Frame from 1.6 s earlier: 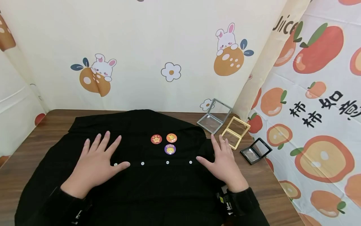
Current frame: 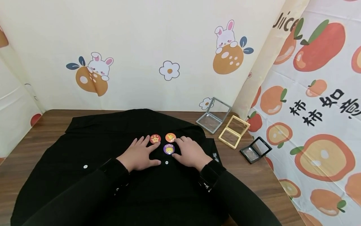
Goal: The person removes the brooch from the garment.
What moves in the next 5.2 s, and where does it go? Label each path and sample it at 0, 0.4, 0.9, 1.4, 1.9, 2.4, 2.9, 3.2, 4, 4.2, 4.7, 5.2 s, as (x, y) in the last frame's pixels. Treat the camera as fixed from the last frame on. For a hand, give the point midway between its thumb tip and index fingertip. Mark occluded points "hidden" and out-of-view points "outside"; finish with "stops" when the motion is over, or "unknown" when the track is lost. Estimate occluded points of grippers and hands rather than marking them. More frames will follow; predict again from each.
purple round brooch: (169, 149) (169, 149) (168, 149) (168, 147) (169, 143) (169, 140) stops

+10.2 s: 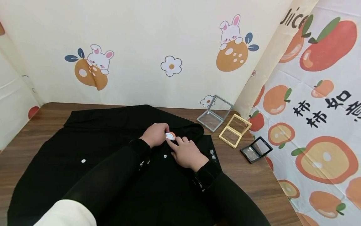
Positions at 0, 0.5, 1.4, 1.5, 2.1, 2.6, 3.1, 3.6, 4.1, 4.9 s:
purple round brooch: (170, 136) (167, 136) (164, 136) (163, 136) (161, 137) (163, 134) (163, 135) (161, 141) (164, 145) (165, 146)
left hand: (166, 135) (164, 135) (160, 135) (160, 135) (158, 134) (159, 132) (157, 134) (154, 141) (156, 147) (157, 150)

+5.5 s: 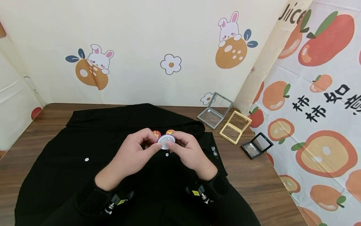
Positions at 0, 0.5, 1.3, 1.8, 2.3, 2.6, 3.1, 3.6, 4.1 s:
purple round brooch: (166, 142) (166, 141) (163, 142) (164, 142) (165, 145) (165, 147) (168, 152) (166, 153) (164, 160)
left hand: (158, 146) (158, 145) (158, 141) (158, 142) (160, 145) (160, 147) (163, 154) (159, 154) (150, 142)
right hand: (166, 143) (165, 144) (163, 145) (167, 138) (165, 144) (166, 146) (167, 152) (163, 155) (160, 160)

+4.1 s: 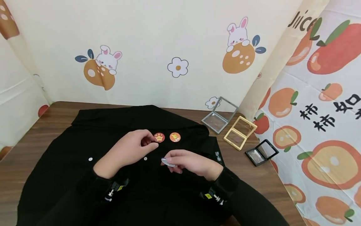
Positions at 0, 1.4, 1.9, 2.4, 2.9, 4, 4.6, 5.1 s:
purple round brooch: (168, 163) (212, 123) (213, 118) (212, 118) (211, 121) hidden (214, 121) (214, 121)
left hand: (155, 145) (148, 152) (148, 152) unknown
right hand: (164, 163) (213, 124) (216, 122) (215, 121) (214, 122) (209, 133) (189, 141) (182, 143)

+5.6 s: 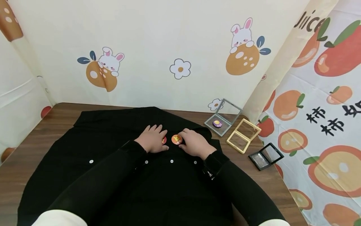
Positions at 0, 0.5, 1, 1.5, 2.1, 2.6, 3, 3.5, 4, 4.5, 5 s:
orange round brooch: (177, 139) (176, 138) (177, 136) (177, 134) (177, 131) stops
right hand: (178, 141) (178, 139) (178, 138) (179, 136) (179, 132) (178, 128) (178, 132) (178, 134) (177, 135) (175, 139) (174, 140)

